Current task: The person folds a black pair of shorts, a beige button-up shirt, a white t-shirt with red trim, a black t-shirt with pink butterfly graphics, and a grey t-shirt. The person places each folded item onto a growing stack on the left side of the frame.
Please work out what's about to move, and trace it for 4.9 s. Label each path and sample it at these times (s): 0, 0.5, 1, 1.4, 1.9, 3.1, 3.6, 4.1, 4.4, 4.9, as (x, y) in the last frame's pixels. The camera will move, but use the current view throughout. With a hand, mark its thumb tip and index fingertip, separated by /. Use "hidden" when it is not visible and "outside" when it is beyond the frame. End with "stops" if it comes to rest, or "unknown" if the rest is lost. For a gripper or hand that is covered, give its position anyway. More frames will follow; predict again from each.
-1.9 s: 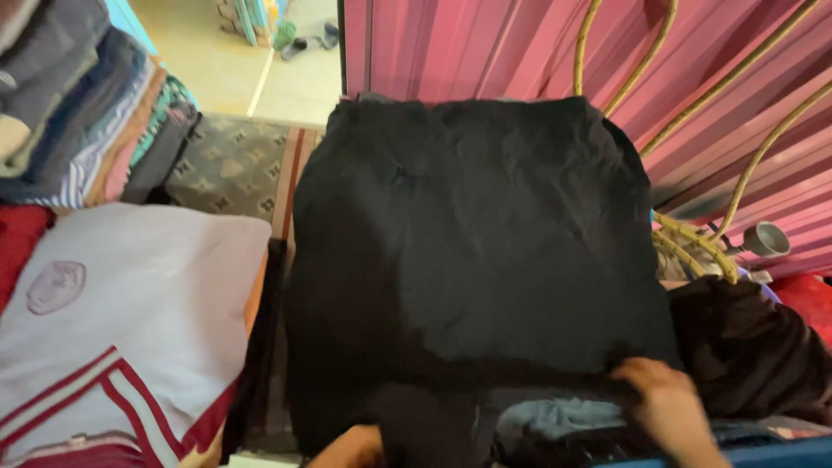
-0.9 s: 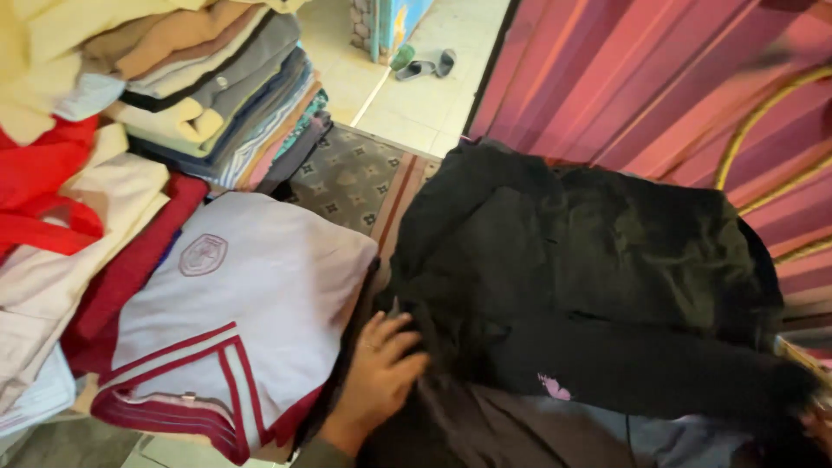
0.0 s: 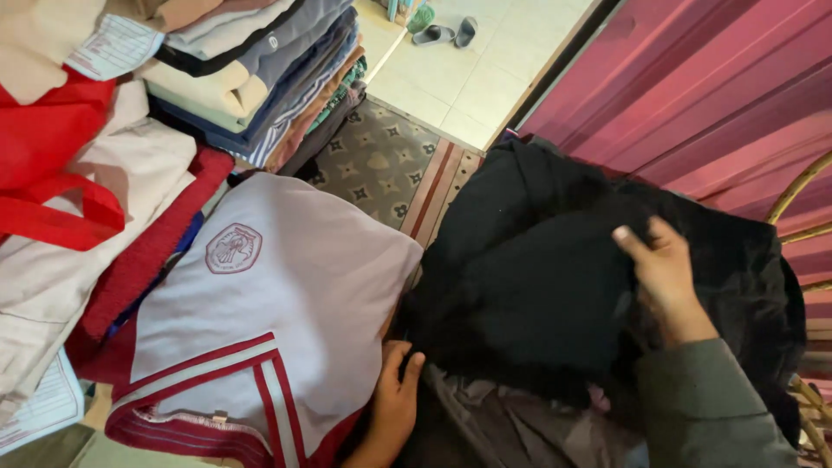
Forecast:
black t-shirt with pink butterfly graphics: (598, 286) (602, 297) (552, 318) (561, 328) (603, 323) (607, 318) (607, 314) (594, 317) (583, 305) (568, 272)
left hand: (420, 356)/(417, 351) (399, 335)/(387, 322) (364, 299)/(369, 286) (327, 277)/(320, 281) (366, 361)/(359, 342) (394, 348)/(392, 339) (396, 346)/(398, 336) (414, 249)/(406, 222) (432, 219)/(424, 206) (448, 191)/(453, 187)
right hand: (606, 240)/(606, 230) (656, 295)/(664, 269) outside outside (715, 359)/(723, 344) (602, 353)/(623, 321) (650, 423)/(647, 408) (685, 319)/(678, 305) (551, 288)/(555, 240) (682, 161)/(678, 165)

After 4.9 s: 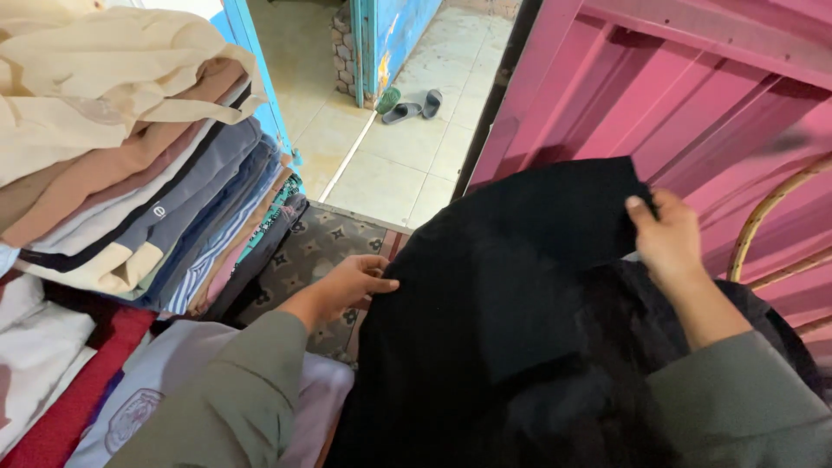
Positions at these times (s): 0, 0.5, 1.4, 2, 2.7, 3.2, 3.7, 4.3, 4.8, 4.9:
black t-shirt with pink butterfly graphics: (546, 344) (570, 422) (553, 445) (507, 438) (498, 448) (493, 429) (535, 447) (551, 461) (540, 441) (534, 442)
left hand: (398, 289)/(403, 282) (381, 289)/(384, 289) (324, 295)/(336, 299) (339, 280)/(344, 282) unknown

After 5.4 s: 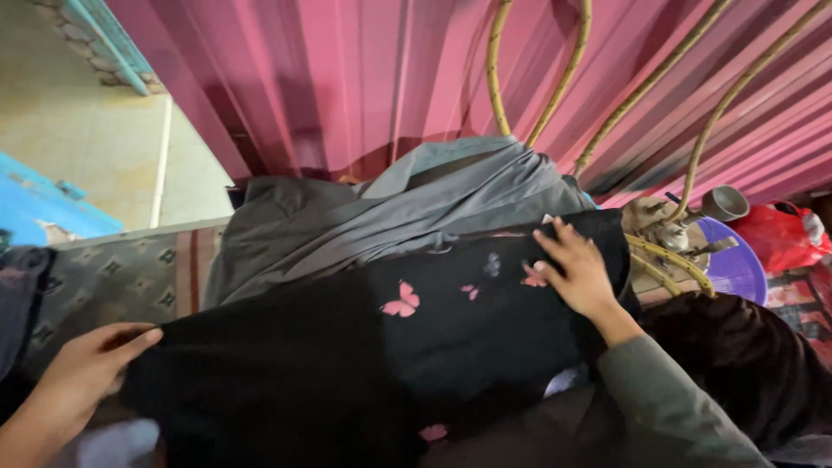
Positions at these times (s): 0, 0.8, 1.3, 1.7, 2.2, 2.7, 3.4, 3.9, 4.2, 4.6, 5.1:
black t-shirt with pink butterfly graphics: (397, 351) (393, 357) (395, 351) (411, 344) (400, 325) (391, 326) (382, 340) (384, 339) (357, 351) (278, 397) (296, 379)
left hand: (147, 330)/(145, 329) (137, 308)/(147, 312) (115, 356)/(126, 322) (132, 347)/(146, 341) (437, 381)/(458, 333) (437, 377)/(459, 335) (439, 376)/(457, 334) (437, 373)/(456, 331) (454, 322)/(445, 286) (250, 388)/(252, 344) (209, 398)/(199, 375)
right hand: (540, 266)/(540, 234) outside (470, 333)/(468, 292) (510, 334)/(508, 297) (601, 284)/(607, 288) (595, 297)/(621, 264) (568, 288)/(589, 251) (600, 309)/(598, 298) (519, 320)/(533, 304) (354, 449)/(325, 409) (310, 428)/(275, 402)

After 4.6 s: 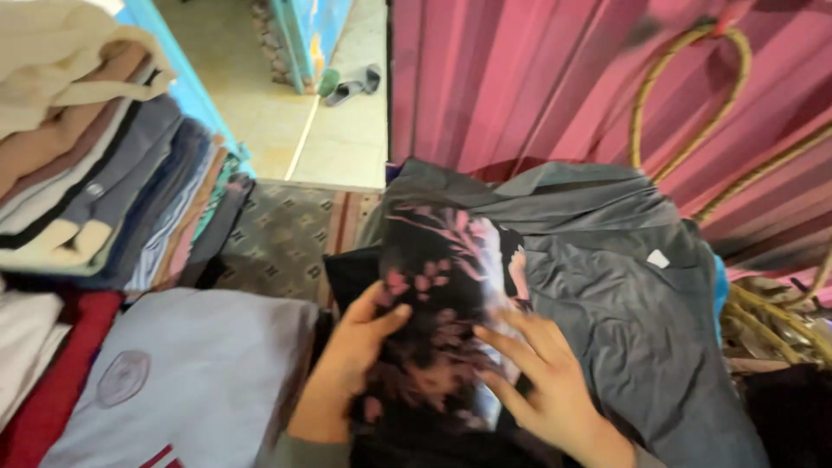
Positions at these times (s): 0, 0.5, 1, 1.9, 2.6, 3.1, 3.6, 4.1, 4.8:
black t-shirt with pink butterfly graphics: (435, 319) (419, 331) (415, 344) (553, 372) (506, 389) (504, 391) (508, 374) (231, 381) (178, 418)
left hand: (411, 308)/(416, 280) (347, 323)/(342, 305) (363, 256)/(348, 254) (359, 218)/(412, 211) (444, 280)/(428, 289) (415, 440)/(391, 454) (432, 453)/(409, 447) outside outside
right hand: (486, 375)/(482, 329) (426, 368)/(412, 333) (325, 424)/(333, 371) outside/(573, 442) (576, 308)/(573, 307) (576, 381)/(561, 376) (573, 328)/(562, 321) (387, 290)/(355, 282) (315, 345)/(294, 345)

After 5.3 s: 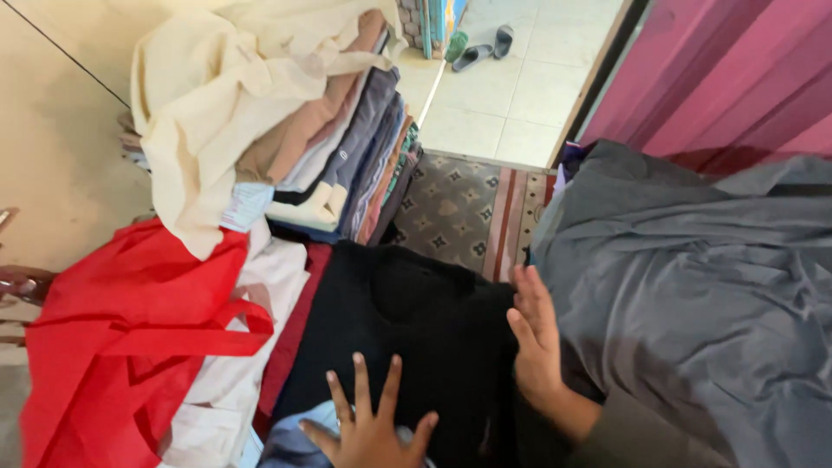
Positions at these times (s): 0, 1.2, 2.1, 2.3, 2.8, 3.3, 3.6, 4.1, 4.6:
black t-shirt with pink butterfly graphics: (397, 358) (494, 330) stops
grey long-sleeved t-shirt: (695, 299) (729, 353) (677, 345) (675, 346) (717, 347) (725, 338) (704, 324) (712, 310) (669, 311)
left hand: (434, 414)/(395, 356) outside outside outside outside (680, 454)/(642, 399) (667, 435)/(658, 414) (631, 357)/(619, 348) (582, 405)/(550, 376)
right hand: (513, 313)/(529, 270) outside outside outside outside outside outside outside outside

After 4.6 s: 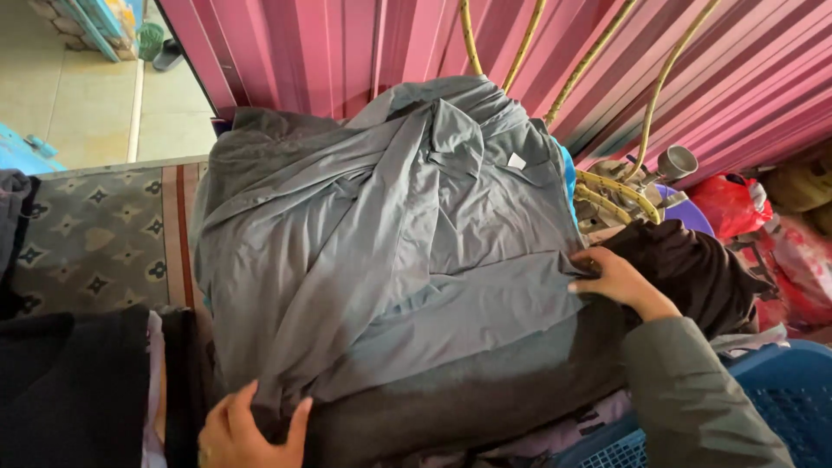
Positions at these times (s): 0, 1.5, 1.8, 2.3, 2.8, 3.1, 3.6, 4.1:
grey long-sleeved t-shirt: (390, 247) (408, 252) (414, 249) (350, 232) (336, 231) (367, 237) (396, 240) (385, 243)
left hand: (291, 395)/(249, 386) (297, 331)/(283, 328) (273, 405)/(237, 388) (269, 426)/(247, 422) (258, 438)/(241, 438) (255, 437)/(229, 433) (243, 435)/(225, 420) (236, 332)/(215, 317)
right hand: (572, 297)/(571, 256) (627, 261)/(624, 264) (596, 244)/(613, 232) (372, 143)/(383, 158) (379, 129)/(380, 129) (501, 190)/(487, 178) (541, 270)/(528, 265) (393, 378)/(353, 341)

